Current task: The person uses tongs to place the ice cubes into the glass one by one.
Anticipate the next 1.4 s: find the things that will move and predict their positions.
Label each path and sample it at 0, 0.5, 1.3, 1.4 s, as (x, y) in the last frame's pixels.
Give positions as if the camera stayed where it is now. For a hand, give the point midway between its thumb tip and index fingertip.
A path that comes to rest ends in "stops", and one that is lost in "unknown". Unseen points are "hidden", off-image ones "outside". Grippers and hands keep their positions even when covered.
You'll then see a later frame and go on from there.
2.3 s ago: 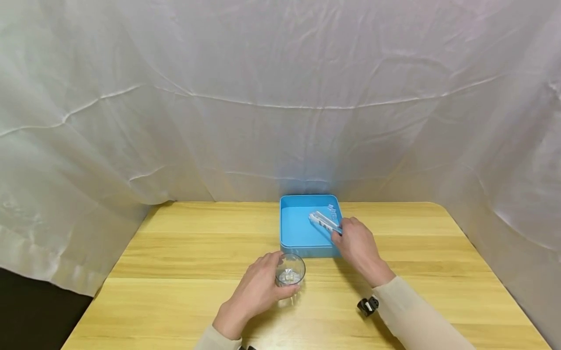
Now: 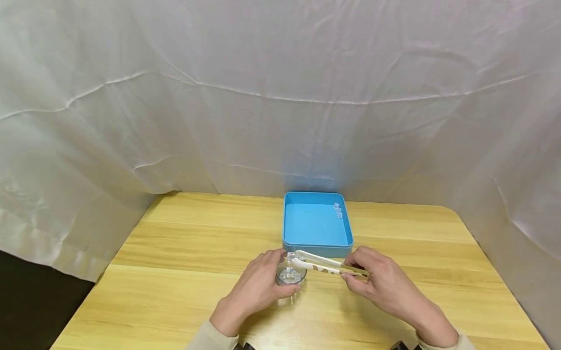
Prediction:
white-tipped metal tongs: (330, 265) (329, 268) (341, 240) (343, 234)
clear ice cube: (292, 257) (290, 272) hidden hidden
right hand: (344, 274) (342, 276) (355, 249) (357, 245)

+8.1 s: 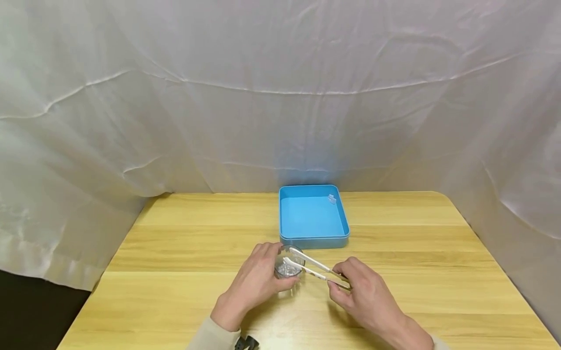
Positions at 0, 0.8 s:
white-tipped metal tongs: (318, 269) (333, 222)
right hand: (335, 279) (348, 233)

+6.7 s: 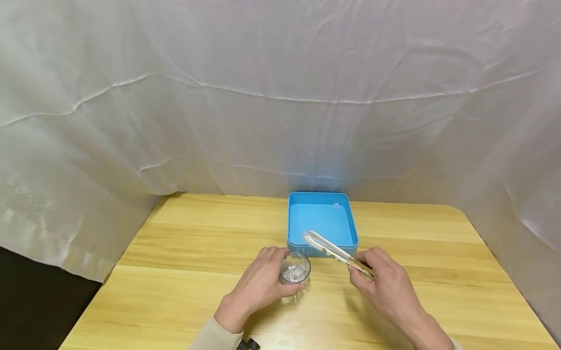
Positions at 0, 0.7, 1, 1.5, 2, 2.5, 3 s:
white-tipped metal tongs: (339, 255) (331, 266) (330, 267) (330, 266) (333, 261) (341, 247) (344, 235)
clear ice cube: (308, 236) (293, 251) (293, 270) hidden hidden hidden hidden
right hand: (355, 267) (348, 276) (347, 278) (346, 277) (347, 271) (355, 258) (359, 245)

